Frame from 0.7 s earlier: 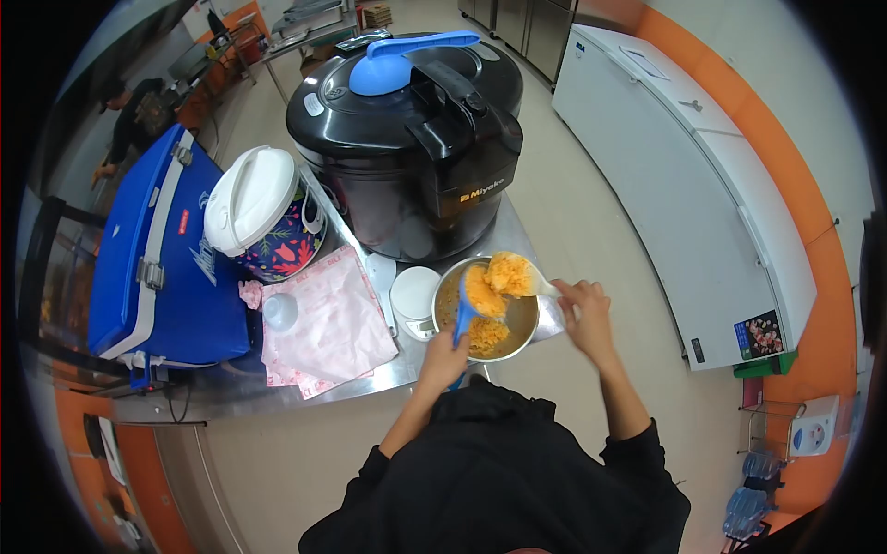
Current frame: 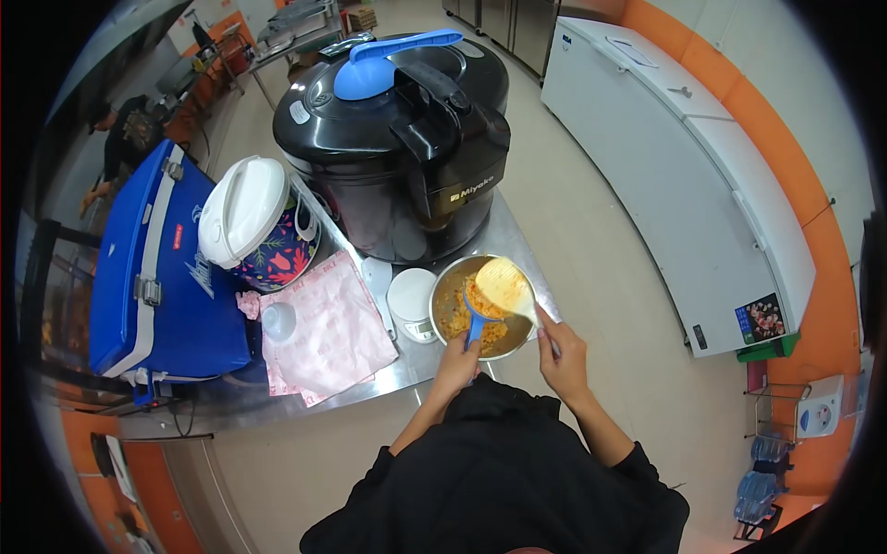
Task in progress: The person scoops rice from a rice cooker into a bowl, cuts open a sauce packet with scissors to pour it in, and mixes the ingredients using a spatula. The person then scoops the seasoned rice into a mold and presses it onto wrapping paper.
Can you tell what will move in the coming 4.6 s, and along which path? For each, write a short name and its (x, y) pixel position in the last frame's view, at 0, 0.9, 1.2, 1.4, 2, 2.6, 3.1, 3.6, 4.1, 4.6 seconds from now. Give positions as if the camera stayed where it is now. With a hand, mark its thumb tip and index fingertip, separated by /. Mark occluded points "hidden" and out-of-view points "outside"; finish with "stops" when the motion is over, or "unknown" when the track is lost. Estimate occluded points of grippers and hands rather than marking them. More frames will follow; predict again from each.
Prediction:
blue rice mold scoop: (481, 302) (482, 300) (471, 294) (462, 291) (439, 277) (447, 278) (471, 285) (482, 290) (477, 293) (487, 296)
white rice spatula: (513, 294) (515, 282) (501, 300) (527, 284) (499, 297) (495, 308) (526, 271) (529, 276) (506, 299) (502, 277)
left hand: (477, 340)/(479, 343) (474, 342)/(476, 337) (469, 337)/(473, 332) (458, 335)/(459, 329) (443, 328)/(427, 311) (451, 329)/(435, 318) (461, 327)/(456, 325) (476, 327)/(478, 333) stops
right hand: (540, 333)/(536, 305) (542, 317)/(538, 294) (528, 339)/(526, 312) (562, 326)/(558, 299) (531, 306)/(522, 295) (530, 317)/(518, 303) (564, 309)/(557, 284) (555, 325)/(552, 300) (540, 332)/(533, 307) (542, 309)/(535, 289)

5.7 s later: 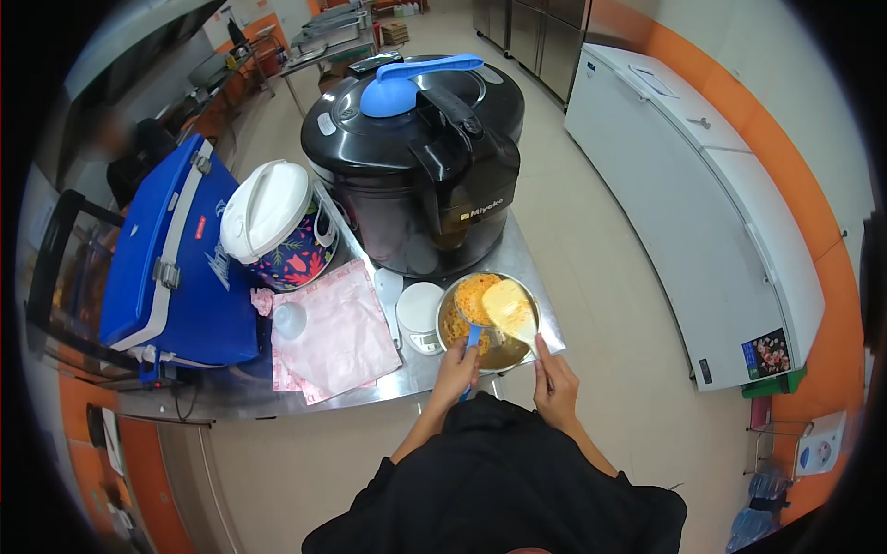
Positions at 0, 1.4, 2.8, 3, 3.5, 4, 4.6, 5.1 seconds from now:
blue rice mold scoop: (478, 303) (478, 304) (459, 309) (433, 312) (412, 308) (388, 328) (322, 326) (319, 319)
white rice spatula: (514, 314) (506, 298) (536, 317) (511, 324) (505, 334) stops
translucent wrapping paper sheet: (338, 332) (338, 332) (338, 332) (338, 332) (338, 332) (287, 289) (300, 338) (301, 339)
left hand: (475, 345)/(480, 343) (473, 344)/(476, 344) (454, 351)/(462, 349) (429, 351)/(443, 352) (395, 346)/(419, 366) (275, 296)/(255, 280) (320, 387)/(316, 360) (313, 399)/(316, 388)
right hand: (534, 363)/(534, 335) (535, 336)/(533, 312) (550, 343)/(551, 320) (531, 340)/(526, 322) (407, 352)/(403, 345) (388, 364)/(385, 361) (333, 352)/(331, 355) (341, 342)/(330, 321)

